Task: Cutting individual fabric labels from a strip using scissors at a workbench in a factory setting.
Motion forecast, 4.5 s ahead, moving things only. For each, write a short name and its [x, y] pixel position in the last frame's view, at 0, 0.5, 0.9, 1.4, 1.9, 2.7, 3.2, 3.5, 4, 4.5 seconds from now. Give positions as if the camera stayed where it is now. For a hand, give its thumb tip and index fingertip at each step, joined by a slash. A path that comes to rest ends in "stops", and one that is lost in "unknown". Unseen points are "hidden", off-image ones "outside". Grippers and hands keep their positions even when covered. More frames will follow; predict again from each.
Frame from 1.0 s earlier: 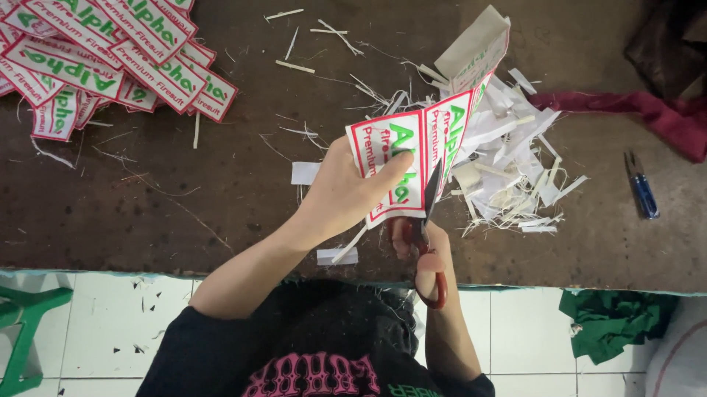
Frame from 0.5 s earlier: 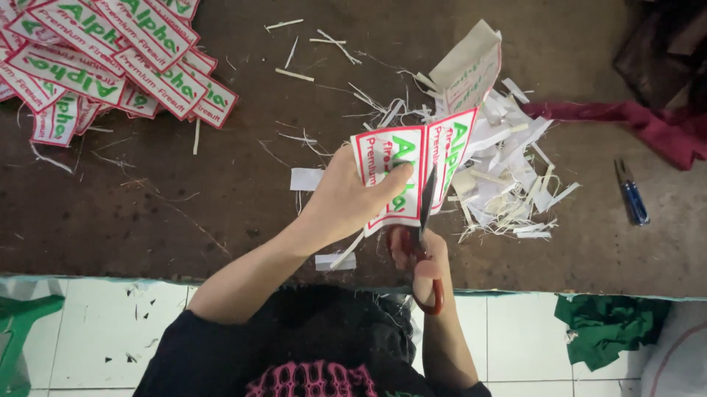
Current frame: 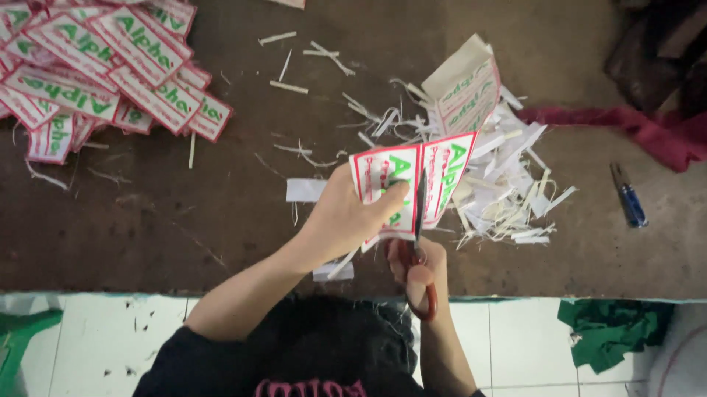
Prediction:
red-handled scissors: [418, 247] [416, 247] [414, 245] [415, 244] [415, 240] [413, 230] [411, 226] [414, 223] [441, 215] [432, 244]
single Alpha fabric label: [388, 191] [383, 192] [384, 199] [387, 200] [387, 203] [387, 203] [379, 204] [380, 205] [381, 190] [364, 179]
strip of Alpha fabric labels: [462, 119] [460, 116] [458, 121] [458, 122] [463, 121] [463, 120] [457, 117] [457, 126] [444, 140] [444, 140]
left hand: [405, 191]/[407, 192] [401, 190]/[402, 187] [403, 194]/[400, 198] [407, 186]/[399, 192] [406, 192]/[399, 197] [408, 195]/[401, 198] [402, 193]/[397, 193] [397, 193]/[395, 191] [376, 185]/[394, 182] [375, 188]/[377, 182]
right hand: [421, 273]/[391, 267] [427, 282]/[386, 252] [426, 276]/[389, 262] [431, 281]/[388, 260] [427, 270]/[391, 264] [401, 257]/[397, 262] [411, 245]/[395, 256] [407, 237]/[398, 256] [399, 219]/[403, 234] [398, 247]/[386, 251]

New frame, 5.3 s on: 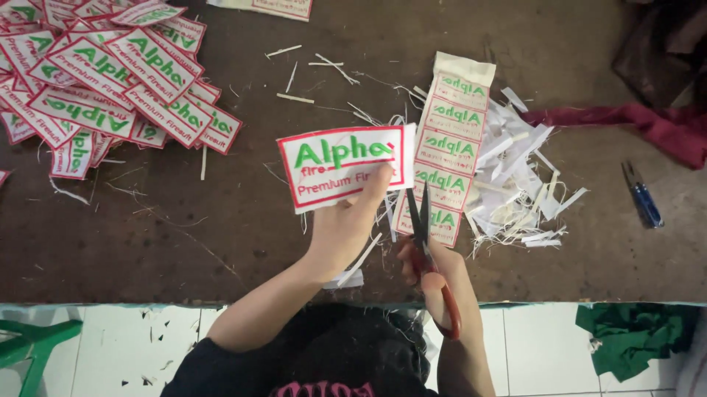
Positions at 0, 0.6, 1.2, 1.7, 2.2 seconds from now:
single Alpha fabric label: [346, 165] [357, 180] [363, 193] stops
left hand: [388, 171]/[381, 171] [407, 199]/[407, 189] [413, 214]/[410, 198] [401, 203]/[416, 186] [414, 201]/[407, 194]
right hand: [440, 282]/[400, 262] [447, 286]/[402, 268] [441, 280]/[407, 275] [437, 288]/[398, 271] [429, 267]/[407, 274]

